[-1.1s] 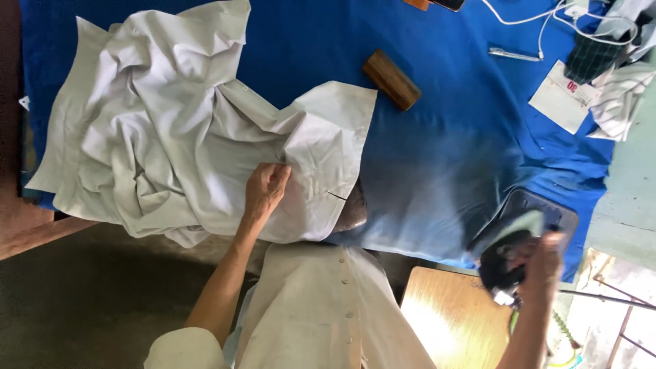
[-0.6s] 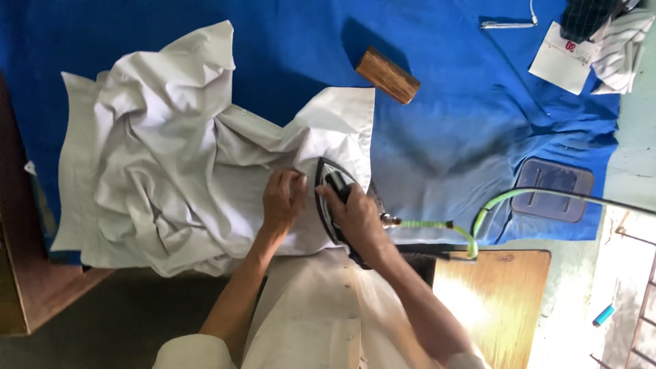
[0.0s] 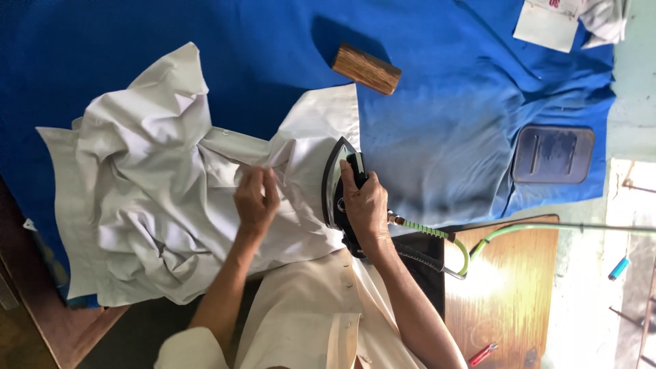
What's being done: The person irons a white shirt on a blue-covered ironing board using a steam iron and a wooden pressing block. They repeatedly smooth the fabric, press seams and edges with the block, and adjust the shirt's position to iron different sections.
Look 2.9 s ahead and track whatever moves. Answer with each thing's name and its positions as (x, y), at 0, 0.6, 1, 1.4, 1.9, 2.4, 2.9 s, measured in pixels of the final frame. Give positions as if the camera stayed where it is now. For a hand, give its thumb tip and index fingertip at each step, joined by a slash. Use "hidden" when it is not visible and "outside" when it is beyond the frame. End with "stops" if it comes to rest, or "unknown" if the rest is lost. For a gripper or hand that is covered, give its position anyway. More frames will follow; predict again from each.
steam iron: (346, 195) (368, 194) (350, 193) (355, 189) (362, 201) (364, 200) (348, 205)
wooden pressing block: (366, 69) (369, 69) (365, 69) (364, 65) (295, 71) (242, 168) (256, 204)
left hand: (271, 170)/(271, 180) (365, 69)/(367, 48) (375, 92)/(388, 52) (369, 84)/(386, 46) (306, 92)/(295, 40) (251, 186)/(234, 151) (272, 216)/(246, 191)
right hand: (342, 162)/(354, 185) (374, 165)/(376, 191) (327, 197)/(344, 191) (335, 177)/(352, 187) (359, 178)/(373, 198) (361, 175)/(376, 198) (337, 238)/(350, 214)

